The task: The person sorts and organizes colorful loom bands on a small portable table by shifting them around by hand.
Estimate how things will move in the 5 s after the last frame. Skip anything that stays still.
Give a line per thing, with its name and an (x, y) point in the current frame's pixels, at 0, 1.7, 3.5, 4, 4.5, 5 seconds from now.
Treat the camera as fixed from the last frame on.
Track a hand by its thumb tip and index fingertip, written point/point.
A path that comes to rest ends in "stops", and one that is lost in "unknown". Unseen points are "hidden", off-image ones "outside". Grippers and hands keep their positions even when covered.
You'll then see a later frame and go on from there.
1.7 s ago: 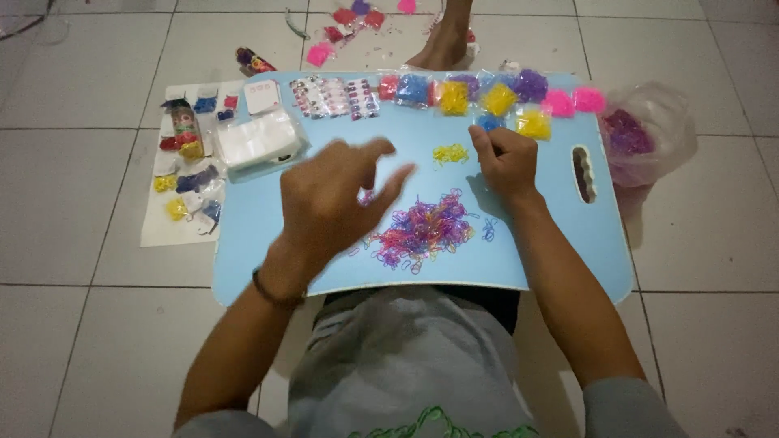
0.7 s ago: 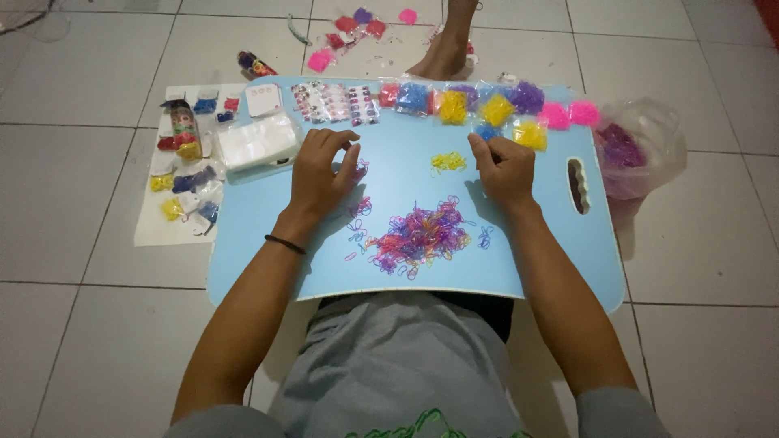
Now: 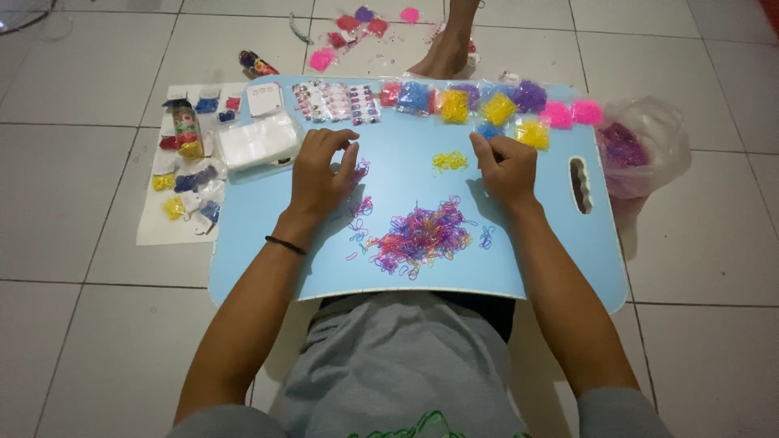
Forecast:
left hand: (355, 144)/(357, 135) (350, 136)/(352, 121) (346, 140)/(344, 122) (351, 148)/(346, 126) (352, 144)/(349, 127) (353, 148)/(352, 131)

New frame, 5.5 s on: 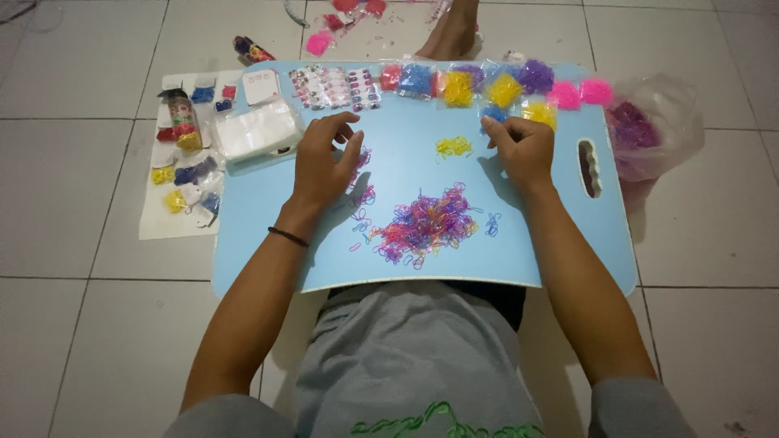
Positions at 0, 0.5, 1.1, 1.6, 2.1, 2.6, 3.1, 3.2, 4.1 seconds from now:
left hand: (359, 133)/(358, 118) (382, 148)/(384, 138) (388, 159)/(389, 150) (388, 160)/(390, 153) (387, 159)/(389, 153) (388, 160)/(390, 155) (410, 195)/(425, 187) (421, 210)/(435, 199) (397, 191)/(400, 187)
right hand: (489, 113)/(492, 142) (487, 112)/(493, 142) (487, 112)/(492, 144) (489, 112)/(492, 144) (490, 111)/(492, 141) (489, 111)/(492, 142) (485, 115)/(489, 143) (485, 114)/(488, 143) (456, 143)/(461, 153)

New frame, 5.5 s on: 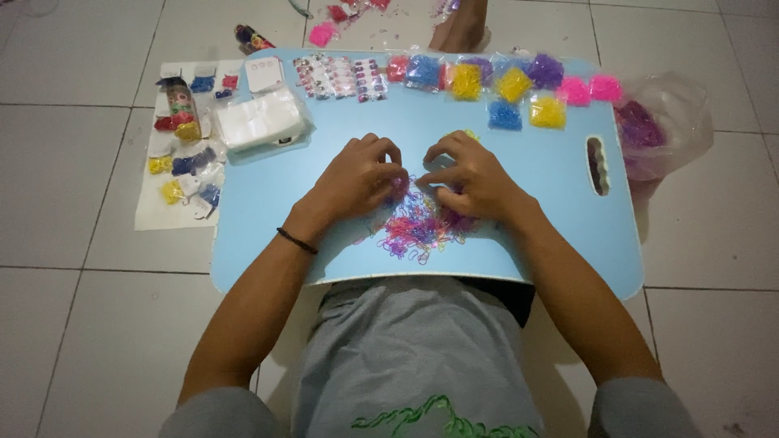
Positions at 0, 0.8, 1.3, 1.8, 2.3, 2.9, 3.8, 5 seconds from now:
left hand: (396, 180)/(405, 180) (393, 175)/(400, 180) (392, 175)/(398, 181) (387, 170)/(394, 176) (386, 168)/(391, 176) (384, 167)/(392, 173) (382, 168)/(396, 164) (392, 180)/(400, 188)
right hand: (438, 186)/(420, 184) (438, 187)/(412, 181) (435, 191)/(414, 188) (430, 194)/(404, 182) (425, 201)/(409, 192) (420, 203)/(396, 186) (420, 194)/(406, 184) (424, 199)/(410, 191)

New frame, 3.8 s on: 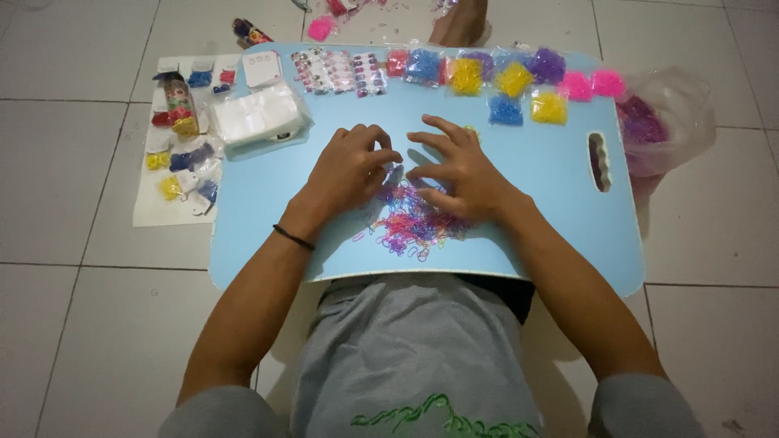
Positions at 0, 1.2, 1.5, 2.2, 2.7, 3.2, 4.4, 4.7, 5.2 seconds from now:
left hand: (383, 164)/(397, 161) (393, 176)/(401, 184) (393, 177)/(403, 184) (387, 172)/(404, 177) (385, 169)/(397, 176) (385, 171)/(395, 181) (388, 174)/(402, 182) (388, 175)/(402, 182) (390, 176)/(398, 187)

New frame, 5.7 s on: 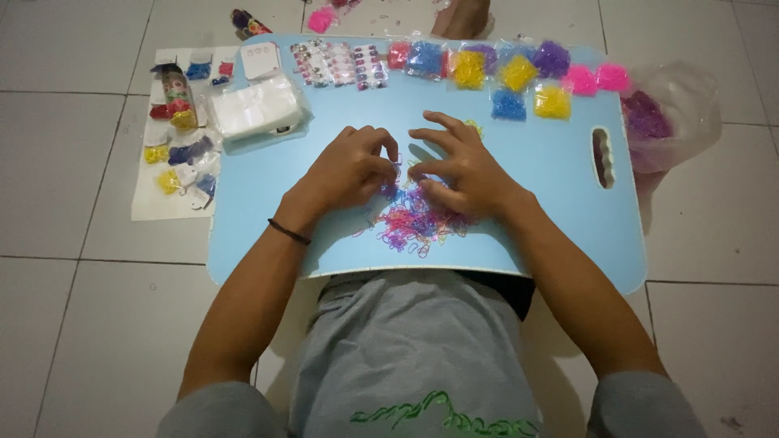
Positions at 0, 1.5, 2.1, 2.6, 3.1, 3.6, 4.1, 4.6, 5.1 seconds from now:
left hand: (389, 169)/(397, 183) (388, 168)/(405, 168) (381, 163)/(397, 163) (398, 179)/(419, 172) (408, 183)/(425, 180) (411, 188)/(428, 185) (405, 176)/(412, 178) (404, 181)/(422, 178) (419, 194)/(425, 185)
right hand: (424, 183)/(407, 179) (433, 173)/(411, 169) (439, 167)/(409, 160) (452, 156)/(434, 158) (460, 147)/(445, 148) (456, 147)/(444, 147) (453, 148)/(444, 148) (457, 146)/(447, 148) (462, 147)/(448, 150)

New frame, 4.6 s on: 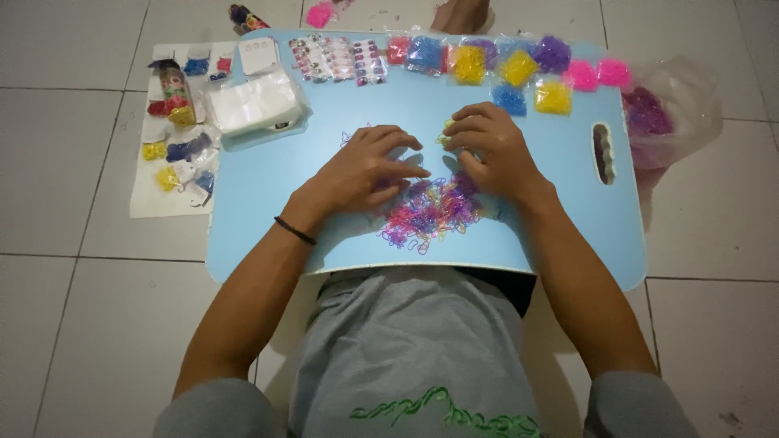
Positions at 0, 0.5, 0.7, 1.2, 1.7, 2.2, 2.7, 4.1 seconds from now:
left hand: (404, 180)/(421, 176) (419, 192)/(425, 183) (410, 188)/(411, 184) (408, 192)/(417, 186) (424, 189)/(436, 188) (417, 178)/(423, 176) (413, 167)/(422, 164) (413, 172)/(419, 166)
right hand: (456, 144)/(446, 146) (461, 145)/(447, 148) (459, 144)/(446, 146) (458, 145)/(447, 147) (457, 146)/(446, 147) (455, 147)/(445, 147) (449, 156)/(441, 154) (431, 165)/(436, 166)

